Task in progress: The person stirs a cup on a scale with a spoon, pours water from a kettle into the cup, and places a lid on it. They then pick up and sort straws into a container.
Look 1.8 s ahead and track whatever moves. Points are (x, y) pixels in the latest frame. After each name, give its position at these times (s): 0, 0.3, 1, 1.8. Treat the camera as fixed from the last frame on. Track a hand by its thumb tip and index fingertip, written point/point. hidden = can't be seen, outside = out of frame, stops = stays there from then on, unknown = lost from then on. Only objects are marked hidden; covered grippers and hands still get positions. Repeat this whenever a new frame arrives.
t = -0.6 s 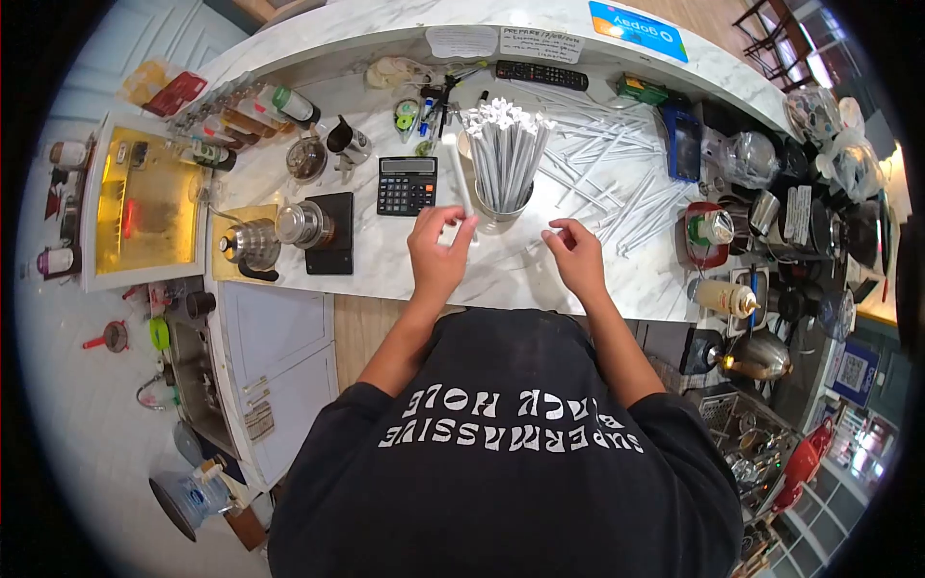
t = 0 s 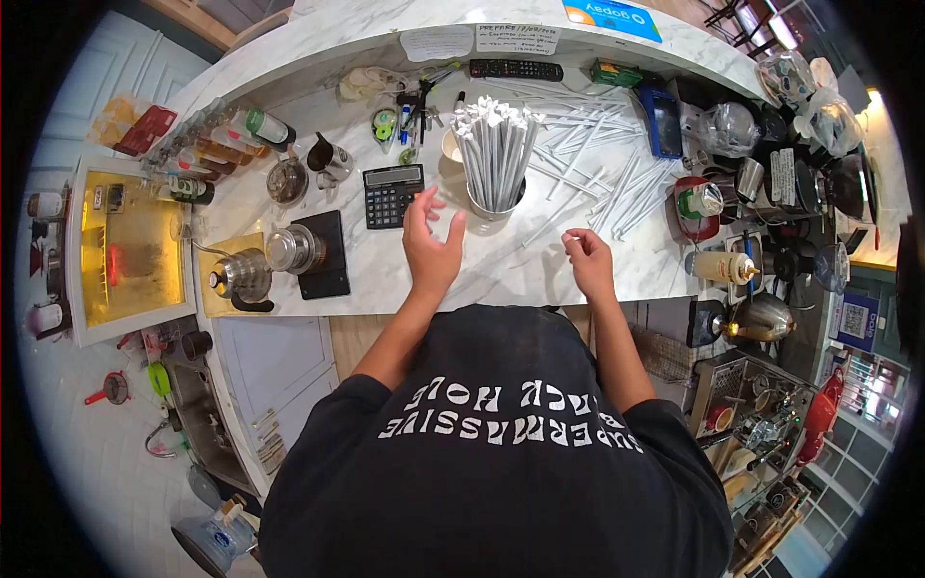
white paper-wrapped straw: (564, 207) (564, 207) (579, 195) (588, 196)
white paper-wrapped straw: (616, 194) (616, 194) (625, 202) (638, 185)
left hand: (462, 213)/(436, 185) (486, 248)/(470, 225) (555, 224)/(550, 212) (572, 244)/(567, 240)
right hand: (564, 233)/(565, 232) (601, 212)/(608, 216) (612, 226)/(612, 232) (620, 222)/(622, 216)

